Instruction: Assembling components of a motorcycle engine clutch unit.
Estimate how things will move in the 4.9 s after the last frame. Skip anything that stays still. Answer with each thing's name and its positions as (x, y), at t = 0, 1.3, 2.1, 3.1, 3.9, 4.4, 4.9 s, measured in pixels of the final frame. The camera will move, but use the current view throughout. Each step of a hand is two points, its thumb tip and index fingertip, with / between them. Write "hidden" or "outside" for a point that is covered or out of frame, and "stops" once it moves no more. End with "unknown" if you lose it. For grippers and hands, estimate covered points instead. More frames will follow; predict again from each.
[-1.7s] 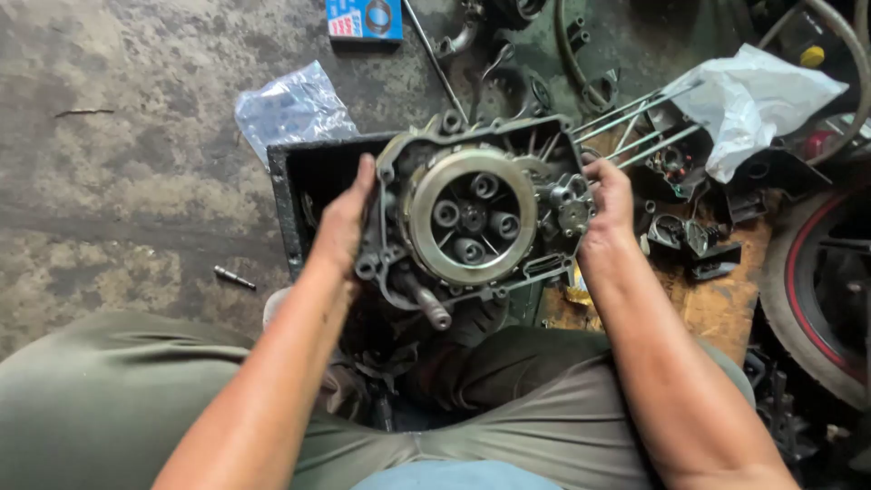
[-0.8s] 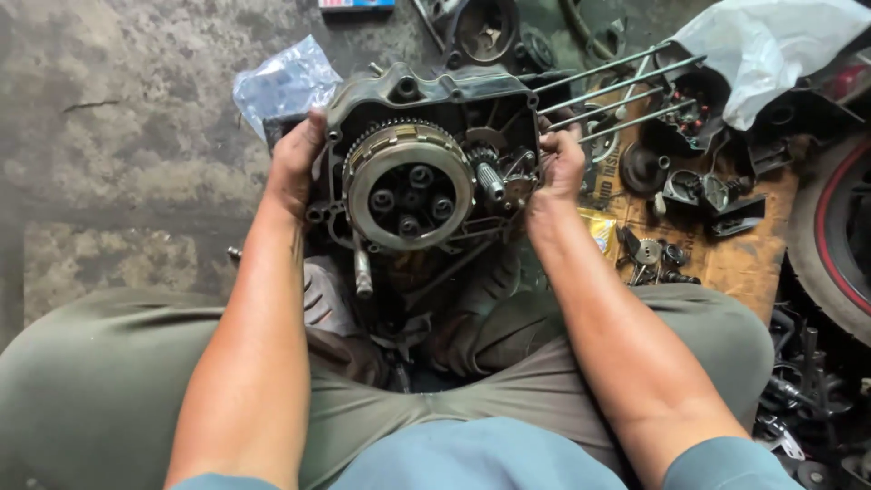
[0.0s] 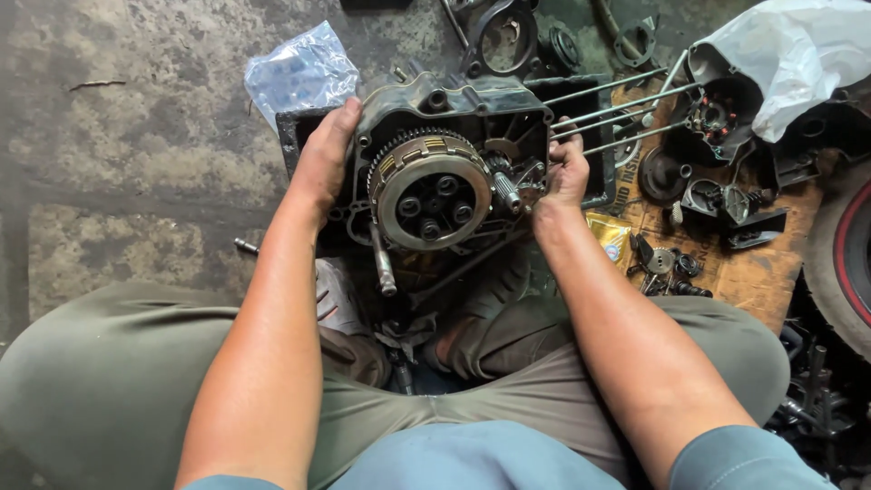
engine crankcase with long studs: (446, 163) (444, 132) stops
round clutch basket with plates: (430, 193) (429, 143) (436, 158) (430, 148) (443, 149) (433, 162) (437, 180)
left hand: (350, 103)/(374, 110) (397, 162)/(385, 115) (399, 178)/(399, 143) (404, 149)/(404, 121) (408, 164)/(403, 135) (405, 186)/(385, 154) (387, 223)/(362, 200)
right hand: (554, 149)/(562, 118) (478, 155)/(486, 138) (489, 178)/(494, 161) (483, 184)/(492, 163) (480, 179)/(490, 147) (481, 180)/(489, 146) (492, 184)/(500, 139)

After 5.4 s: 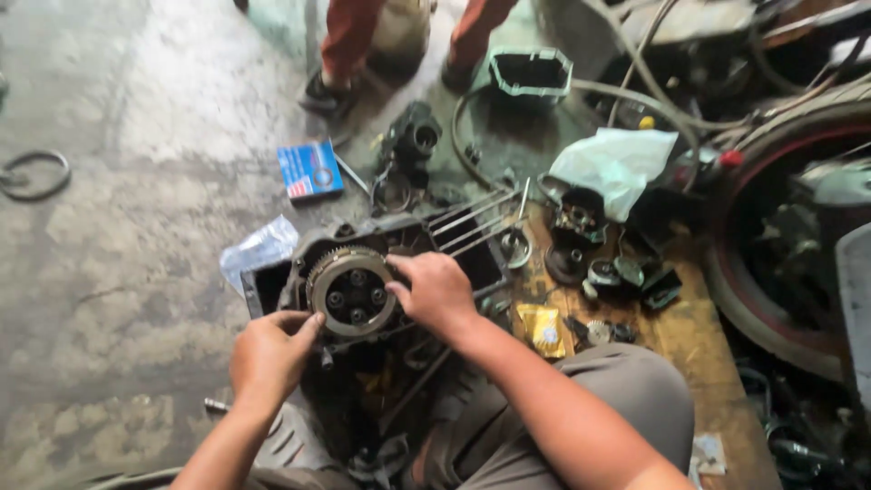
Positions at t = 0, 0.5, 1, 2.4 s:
left hand: (320, 315)/(308, 317) (314, 304)/(300, 294) (318, 301)/(306, 276) (324, 294)/(312, 286)
right hand: (388, 287)/(391, 259) (409, 288)/(410, 289) stops

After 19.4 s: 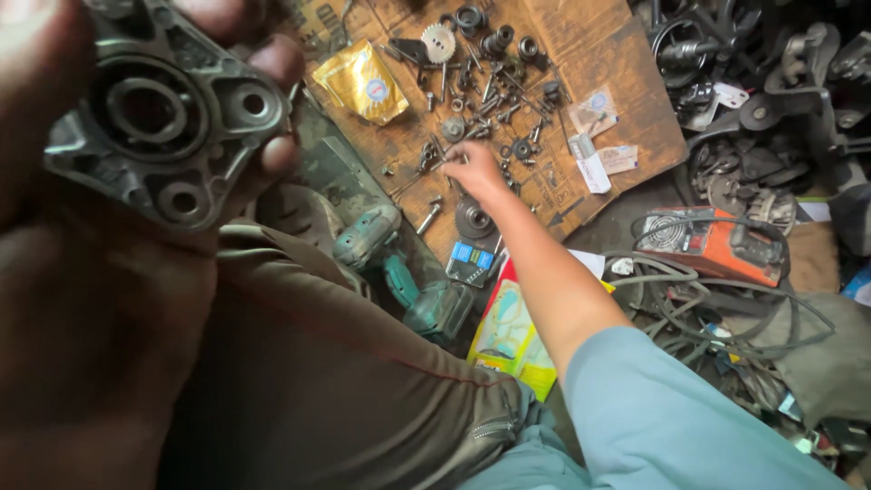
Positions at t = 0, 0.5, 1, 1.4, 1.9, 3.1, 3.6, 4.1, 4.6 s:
square clutch lifter plate with bearing: hidden (24, 233) hidden outside outside outside outside outside outside
handful of steel bolts: (449, 157) (431, 171) (720, 41) (281, 345) outside hidden hidden hidden outside
right hand: (445, 170)/(449, 161) (464, 156)/(433, 134) outside unknown

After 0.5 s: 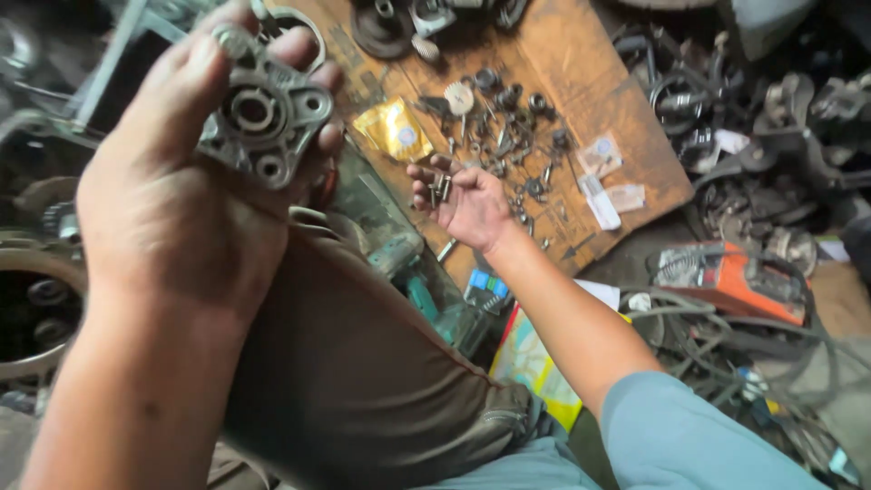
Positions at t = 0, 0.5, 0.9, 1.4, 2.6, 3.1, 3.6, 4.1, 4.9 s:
square clutch lifter plate with bearing: (259, 109) outside outside (175, 465) (130, 437) (160, 409) (167, 418) (114, 427) (93, 443)
handful of steel bolts: (438, 188) (531, 35) (340, 191) (109, 380) hidden hidden hidden (118, 383) (99, 427)
steel bolt: hidden hidden outside hidden (95, 411) (128, 380) (102, 391) (73, 403) (42, 420)
right hand: (462, 175)/(437, 160) (503, 11)/outside outside (104, 387)/(105, 356) outside outside outside/(111, 489) (106, 383)/(69, 349) (107, 439)/(100, 423)

